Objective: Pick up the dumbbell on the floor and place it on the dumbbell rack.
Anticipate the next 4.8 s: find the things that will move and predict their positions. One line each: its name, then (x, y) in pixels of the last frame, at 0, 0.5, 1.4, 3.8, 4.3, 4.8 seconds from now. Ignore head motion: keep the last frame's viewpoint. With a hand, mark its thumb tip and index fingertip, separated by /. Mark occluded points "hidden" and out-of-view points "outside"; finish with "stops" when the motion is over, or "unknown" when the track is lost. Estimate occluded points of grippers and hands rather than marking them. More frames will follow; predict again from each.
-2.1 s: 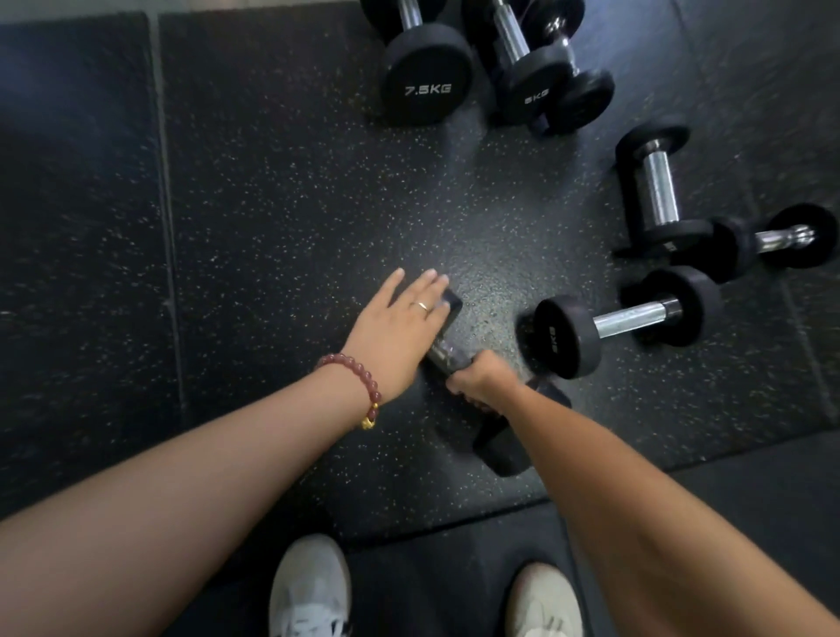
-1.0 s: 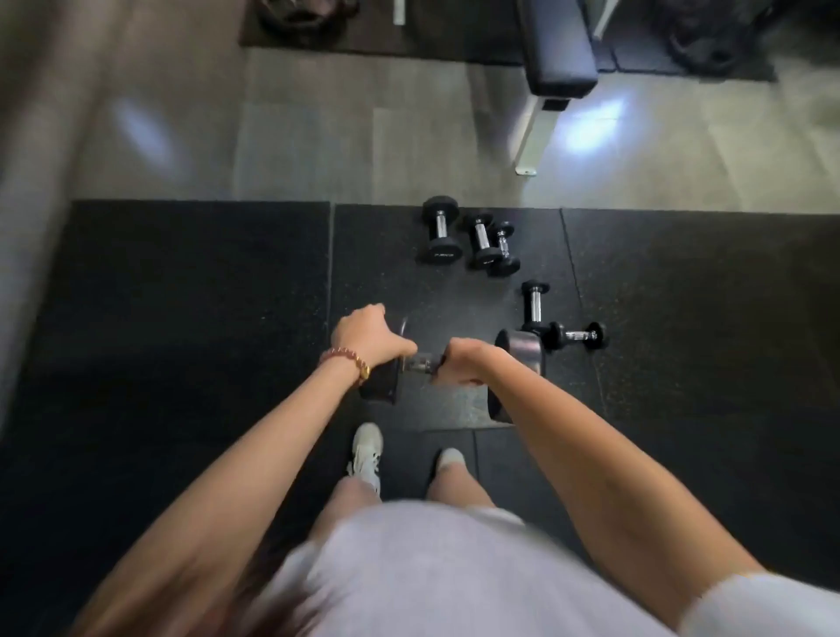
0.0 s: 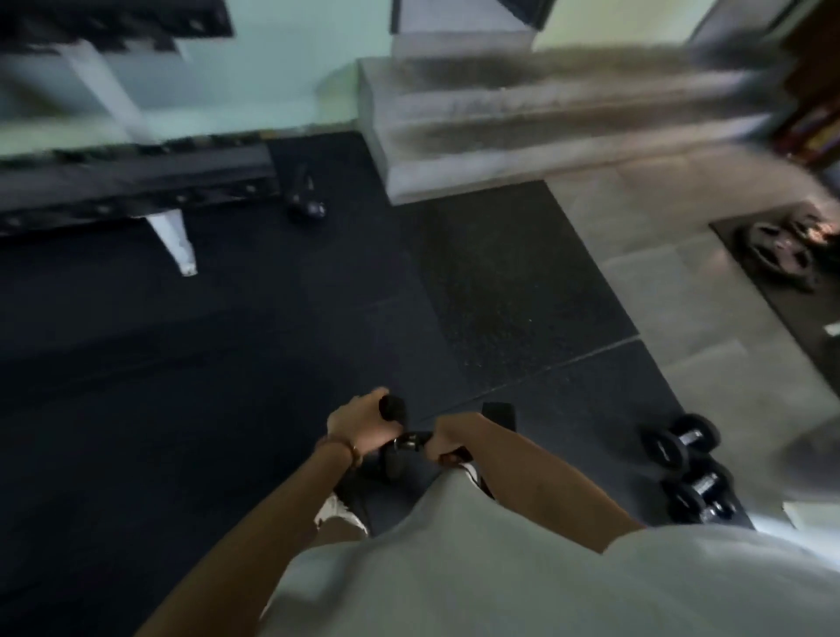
black dumbbell with worn contoured chrome handle: (437, 440) (214, 443) outside outside outside outside
left hand: (394, 426)/(387, 397) (183, 437)/(195, 435) outside outside outside outside
right hand: (426, 459)/(432, 458) (241, 458)/(248, 448) outside outside outside outside

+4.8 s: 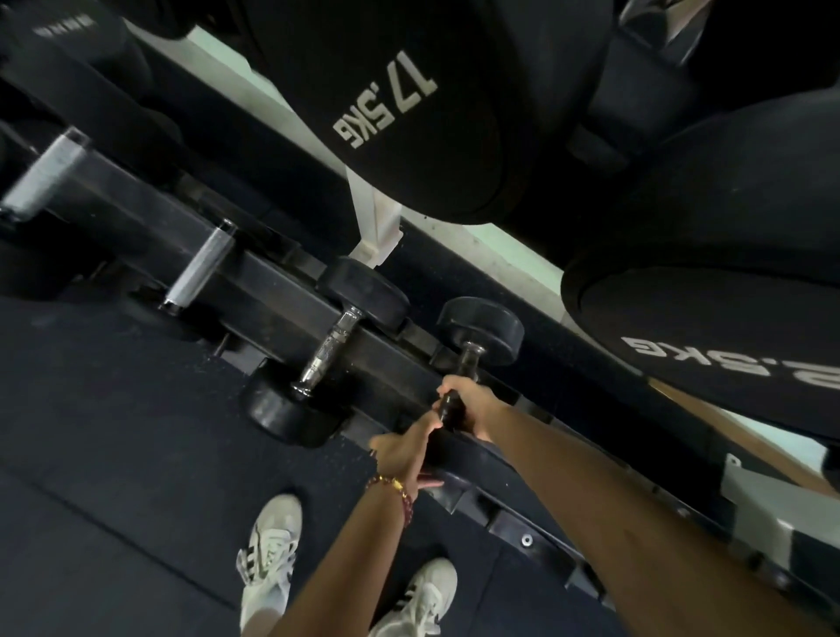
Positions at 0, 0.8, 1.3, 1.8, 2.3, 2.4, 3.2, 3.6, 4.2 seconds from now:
black dumbbell with worn contoured chrome handle: (455, 391) (465, 388) (470, 391) (474, 398) (484, 403) (483, 402) (471, 402) stops
left hand: (444, 415)/(407, 432) (457, 419)/(407, 434) (465, 424)/(420, 439) (459, 427)/(415, 434) (459, 440)/(414, 443) (457, 442)/(413, 443) (427, 414)/(389, 422) (447, 420)/(378, 409) (454, 430)/(383, 401)
right hand: (437, 392)/(438, 397) (442, 392)/(439, 401) (455, 351)/(461, 359) (468, 364)/(470, 366) (477, 374)/(481, 380) (476, 375)/(480, 380) (466, 375)/(470, 378) (466, 366)/(468, 379) (462, 372)/(466, 386)

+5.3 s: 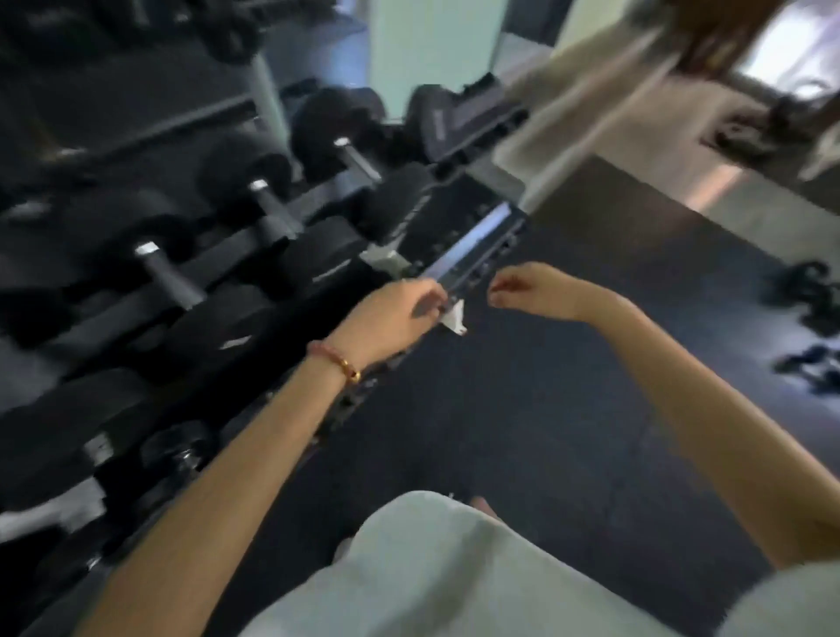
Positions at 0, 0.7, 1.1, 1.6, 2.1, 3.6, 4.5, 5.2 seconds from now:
black dumbbell with straight chrome handle: hidden (837, 365) (837, 365) (837, 365) (837, 365) (826, 366) (810, 368) outside
left hand: (435, 315)/(445, 306) outside outside outside outside (827, 368)/(823, 367) (812, 366)/(805, 367) outside
right hand: (489, 300)/(486, 306) outside outside outside outside (828, 369)/(830, 369) (815, 368)/(811, 369) outside

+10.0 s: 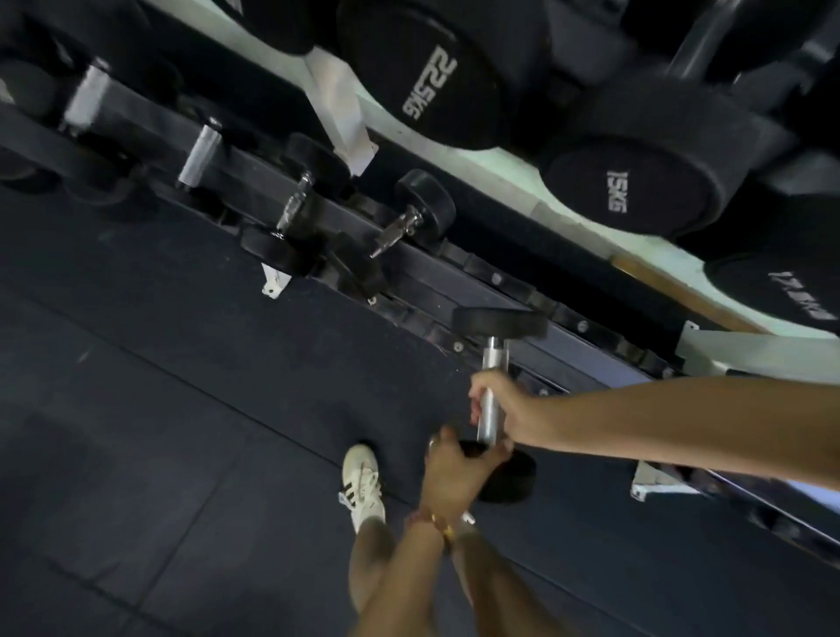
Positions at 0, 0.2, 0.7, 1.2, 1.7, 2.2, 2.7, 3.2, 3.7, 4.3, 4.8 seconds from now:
black dumbbell with straight chrome handle: (492, 397) (501, 377) (491, 356) (487, 319) (480, 322) (480, 320) (479, 320) (485, 321) (485, 321) hidden hidden
left hand: (509, 437)/(460, 417) (496, 424)/(479, 430) (462, 379)/(456, 382) (470, 348)/(465, 350) (461, 346)/(444, 348) (472, 357)/(444, 350) (464, 357)/(460, 349) (500, 340)/(515, 333) (832, 613)/outside unknown
right hand: (461, 389)/(468, 400) (481, 375)/(487, 377) (475, 351)/(478, 351) (472, 317)/(473, 317) (466, 316)/(467, 318) (467, 310)/(470, 316) (474, 312)/(477, 315) (560, 315)/(544, 318) outside unknown

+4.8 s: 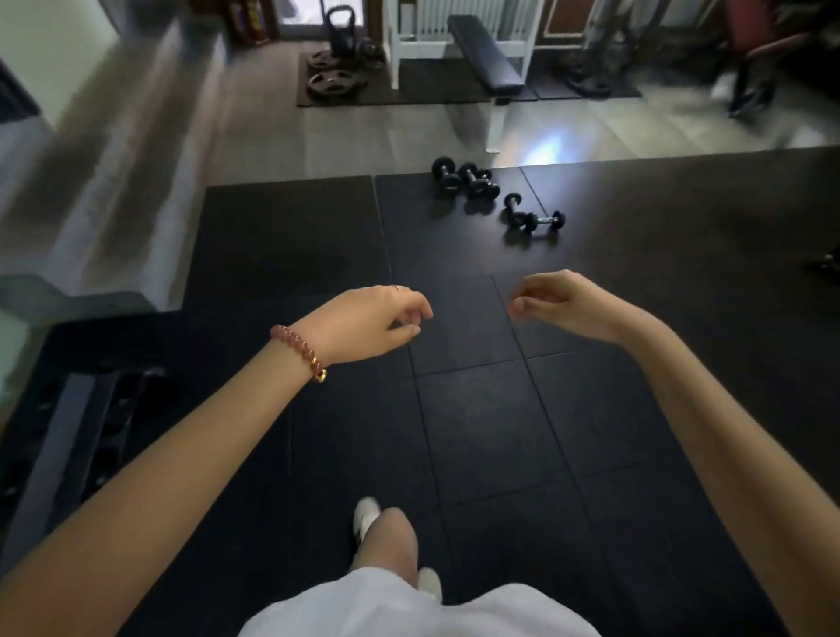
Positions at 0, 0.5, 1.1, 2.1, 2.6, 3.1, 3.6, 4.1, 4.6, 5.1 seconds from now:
small black dumbbell with contoured chrome handle: (545, 221) (545, 221) (545, 221) (545, 221) (545, 221) (545, 221) (545, 219) (563, 206) (592, 111) (608, 56)
left hand: (418, 325)/(433, 316) (469, 147)/(476, 151) (561, 83)/(567, 87) (597, 51)/(601, 55) (573, 108)/(574, 111) (545, 184)/(544, 186) (536, 216)/(534, 210) (556, 197)/(549, 192) (585, 96)/(579, 87) (614, 39)/(592, 53)
right hand: (514, 306)/(514, 315) (521, 144)/(517, 150) (601, 93)/(597, 96) (618, 54)/(616, 58) (599, 118)/(594, 117) (561, 198)/(559, 196) (541, 223)/(537, 221) (556, 209)/(558, 209) (580, 116)/(586, 115) (593, 46)/(601, 52)

